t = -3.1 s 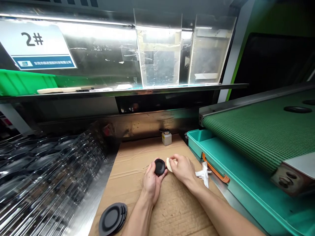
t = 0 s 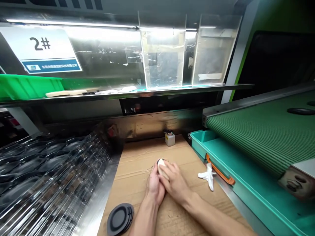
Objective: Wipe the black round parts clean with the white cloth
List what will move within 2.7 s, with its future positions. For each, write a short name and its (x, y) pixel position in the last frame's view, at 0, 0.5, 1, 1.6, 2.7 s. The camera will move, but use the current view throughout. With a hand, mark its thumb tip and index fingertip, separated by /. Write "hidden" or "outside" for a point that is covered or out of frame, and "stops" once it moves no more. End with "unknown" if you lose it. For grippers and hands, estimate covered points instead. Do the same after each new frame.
black round part: (158, 163) (163, 167) (160, 165) (168, 170) (115, 201)
white half-round wiping cloth pad: (162, 165) (178, 157) (178, 161) (179, 162) (180, 161)
left hand: (157, 162)/(162, 159) (159, 163)/(161, 161) (156, 161)/(159, 160) (174, 169)/(172, 167) (115, 191)/(115, 189)
right hand: (163, 173)/(161, 164) (177, 163)/(174, 161) (177, 163)/(177, 157) stops

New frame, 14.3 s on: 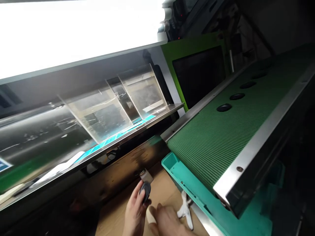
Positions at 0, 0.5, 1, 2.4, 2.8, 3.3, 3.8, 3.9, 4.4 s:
white half-round wiping cloth pad: (151, 217) (144, 222) (141, 216) (143, 215) outside (146, 227) outside (140, 212) (137, 213)
black round part: (145, 192) (137, 228) (141, 235) (134, 229) (136, 229) (139, 231) outside (138, 229) (136, 229)
left hand: (148, 191)/(146, 183) (136, 223)/(140, 217) (134, 224)/(143, 216) (129, 227)/(135, 220) (130, 226)/(138, 218) (132, 226)/(139, 220) stops
right hand: (153, 228)/(152, 212) (145, 219)/(144, 209) (140, 223)/(144, 206) (142, 216)/(143, 207) outside/(138, 234) (143, 229)/(141, 225) (138, 226)/(138, 214) (140, 222)/(140, 211) (138, 227)/(138, 210)

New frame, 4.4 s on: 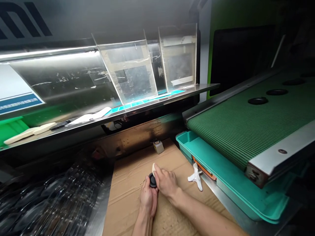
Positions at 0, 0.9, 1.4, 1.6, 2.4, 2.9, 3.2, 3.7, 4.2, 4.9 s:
white half-round wiping cloth pad: (154, 170) (166, 170) (165, 171) (156, 179) (164, 171) (159, 172) (159, 172) (162, 172) stops
black round part: (153, 180) (152, 181) (150, 180) (153, 182) (155, 180) (152, 182) (155, 182) (152, 182) (143, 181) (137, 178)
left hand: (150, 178)/(155, 174) (145, 178)/(152, 174) (145, 178)/(150, 173) (148, 178)/(151, 172) (162, 185)/(141, 173) (145, 179)/(149, 174) (147, 179)/(153, 176) (146, 178)/(152, 177) (143, 181)/(140, 178) (141, 180)/(134, 171)
right hand: (155, 179)/(154, 169) (166, 169)/(166, 164) (165, 170)/(165, 166) (159, 177)/(157, 169) (164, 172)/(163, 166) (159, 174)/(159, 167) (157, 179)/(157, 170) (163, 171)/(163, 165) stops

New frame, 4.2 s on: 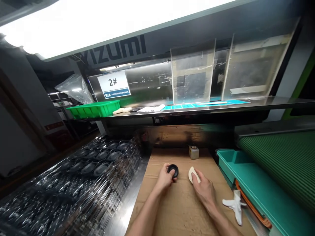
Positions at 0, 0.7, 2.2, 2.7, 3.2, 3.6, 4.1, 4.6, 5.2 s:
white half-round wiping cloth pad: (193, 175) (193, 174) hidden hidden hidden (180, 182) (183, 179) (181, 181) (182, 184)
black round part: (173, 171) (168, 166) hidden hidden (169, 166) stops
black round part: hidden hidden outside (273, 173) (177, 178) (175, 189) (176, 188) (174, 183) (177, 184)
left hand: (175, 171)/(172, 167) (172, 170)/(167, 159) outside unknown

